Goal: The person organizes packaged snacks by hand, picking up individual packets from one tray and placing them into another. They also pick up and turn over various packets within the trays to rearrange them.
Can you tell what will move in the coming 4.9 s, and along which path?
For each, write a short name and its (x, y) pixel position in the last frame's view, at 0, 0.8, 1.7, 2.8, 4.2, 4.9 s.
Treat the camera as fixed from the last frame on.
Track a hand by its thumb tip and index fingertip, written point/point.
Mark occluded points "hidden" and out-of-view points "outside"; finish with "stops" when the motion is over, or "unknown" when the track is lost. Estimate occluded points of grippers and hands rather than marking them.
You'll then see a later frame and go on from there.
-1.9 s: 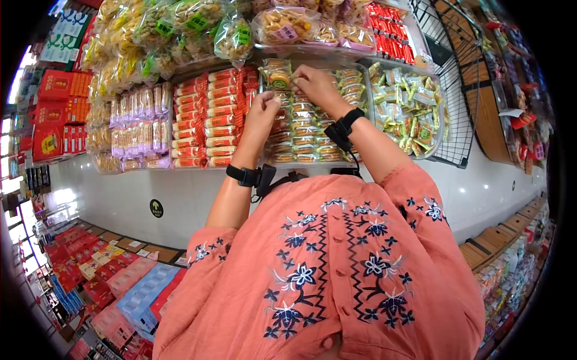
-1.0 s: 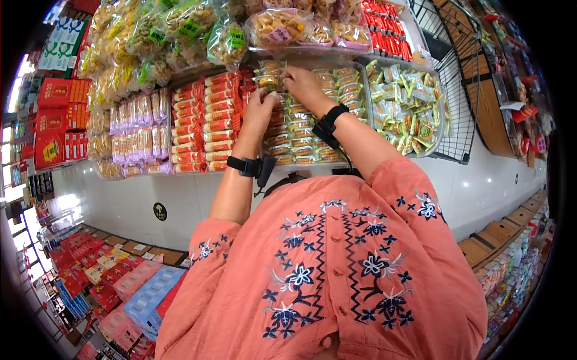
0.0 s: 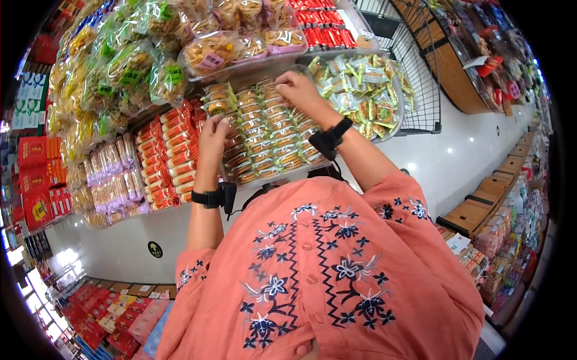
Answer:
small cake packet with green label: hidden hidden (265, 105) (233, 127) (220, 115) (220, 113)
left hand: (226, 118)/(225, 115) (251, 121)/(252, 119) (261, 118)/(261, 106) (230, 134)/(228, 129) (213, 123)/(203, 113) (217, 124)/(201, 108)
right hand: (278, 86)/(276, 86) (348, 82)/(353, 85) (284, 91)/(285, 107) (244, 141)/(243, 139) (231, 117)/(236, 111) (227, 120)/(232, 108)

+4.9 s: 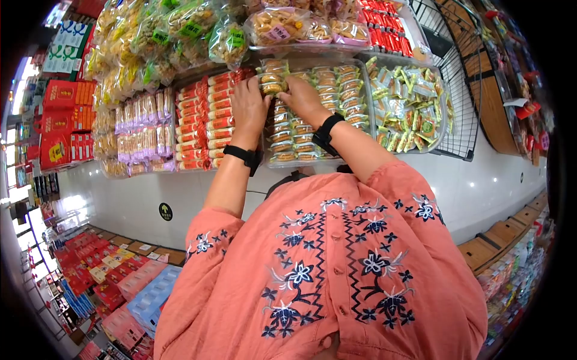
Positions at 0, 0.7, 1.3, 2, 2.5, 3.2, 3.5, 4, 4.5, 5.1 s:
small cake packet with green label: hidden hidden hidden (401, 83) (317, 104) (276, 101) (277, 103) (275, 98) stops
left hand: (268, 97)/(256, 77) (273, 97)/(261, 78) (302, 101)/(288, 85) (342, 104)/(336, 85) (318, 118)/(313, 101) (267, 102)/(263, 100) (267, 104)/(262, 102) (271, 103)/(258, 93) (268, 103)/(257, 86) (270, 107)/(257, 87)
right hand: (279, 95)/(286, 85) (367, 83)/(366, 81) (425, 88)/(432, 86) (412, 81)/(407, 80) (327, 92)/(325, 104) (290, 100)/(295, 103) (291, 101)/(294, 103) (288, 99)/(292, 96) (286, 96)/(288, 91) (325, 95)/(322, 91)

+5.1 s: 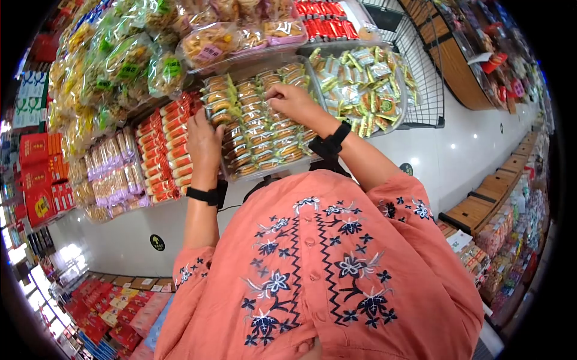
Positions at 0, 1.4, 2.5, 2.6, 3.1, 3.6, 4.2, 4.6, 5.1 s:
small cake packet with green label: hidden (340, 82) (238, 128) (233, 133) (224, 127) (224, 123) stops
left hand: (219, 126)/(202, 110) (261, 123)/(251, 105) (234, 134)/(227, 128) (230, 143)/(215, 131) (221, 136)/(206, 122) (221, 131)/(203, 114) (222, 129)/(208, 110) (221, 133)/(202, 114) (225, 127)/(209, 115)
right hand: (270, 102)/(266, 97) (350, 85)/(348, 80) (252, 122)/(258, 125) (249, 127)/(251, 129) (238, 122)/(240, 122) (237, 124)/(240, 122) (239, 122)/(241, 117) (271, 102)/(270, 100) (336, 74)/(334, 79)

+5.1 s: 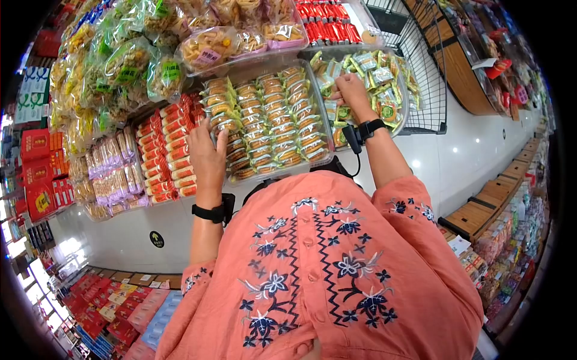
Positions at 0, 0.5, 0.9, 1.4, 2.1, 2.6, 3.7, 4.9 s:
small cake packet with green label: hidden (340, 90) (298, 102) (248, 115) (240, 143) (225, 145) (225, 132) (228, 137)
left hand: (223, 132)/(208, 119) (242, 130)/(230, 116) (283, 114)/(280, 88) (252, 121)/(260, 121) (235, 148)/(219, 129) (224, 151)/(214, 142) (222, 141)/(215, 133) (225, 145)/(214, 136)
right hand: (337, 79)/(335, 83) (344, 74)/(344, 79) (316, 87)/(317, 94) (268, 107)/(266, 113) (253, 140)/(249, 127) (244, 144)/(243, 131) (240, 140)/(245, 130) (324, 70)/(316, 59)

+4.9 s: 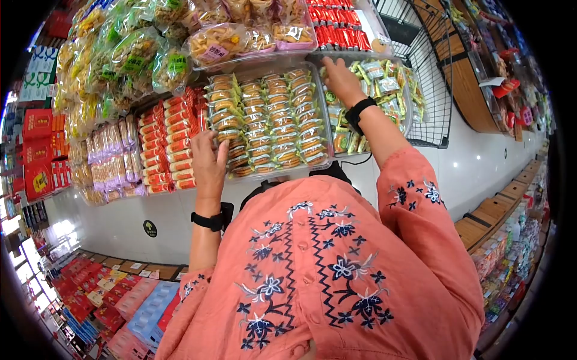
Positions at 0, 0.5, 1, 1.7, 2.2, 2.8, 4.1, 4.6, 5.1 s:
small cake packet with green label: (325, 72) (337, 74) (288, 104) (239, 133) (230, 142) (228, 138) (230, 142) stops
small cake packet with green label: hidden hidden hidden hidden hidden hidden (332, 111) (341, 107) (296, 129)
left hand: (225, 142)/(215, 132) (228, 140)/(220, 132) (264, 123)/(260, 104) (237, 149)/(237, 143) (226, 157)/(212, 140) (220, 149)/(210, 137) (230, 153)/(216, 141) (308, 151)/(307, 126) (310, 149)/(303, 132)
right hand: (330, 75)/(324, 63) (346, 71)/(346, 64) (310, 97)/(307, 94) (239, 148)/(246, 142) (239, 151)/(235, 137) (236, 143)/(232, 132) (341, 111)/(345, 105) (363, 108)/(357, 104) (333, 126)/(323, 132)

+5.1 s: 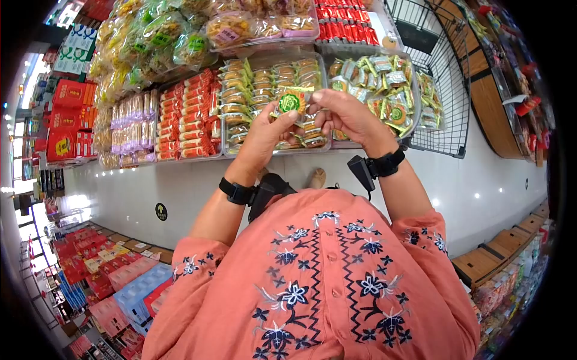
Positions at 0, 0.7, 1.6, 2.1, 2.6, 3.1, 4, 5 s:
small cake packet with green label: (290, 103) (242, 136) (234, 125) (236, 128) (236, 128) (236, 128) hidden hidden
small cake packet with green label: hidden hidden hidden hidden (343, 128) (360, 101) (261, 121) (231, 131)
left hand: (294, 113)/(293, 102) (232, 145)/(224, 129) (228, 128)/(216, 116) (230, 131)/(216, 113) (231, 134)/(214, 116) (230, 135)/(215, 121) (248, 126)/(251, 118) (227, 137)/(218, 125)
right hand: (318, 92)/(311, 101) (244, 138)/(244, 125) (238, 126)/(236, 116) (307, 96)/(308, 92) (349, 116)/(342, 109) (376, 92)/(374, 91) (278, 110)/(280, 111) (241, 128)/(242, 122)

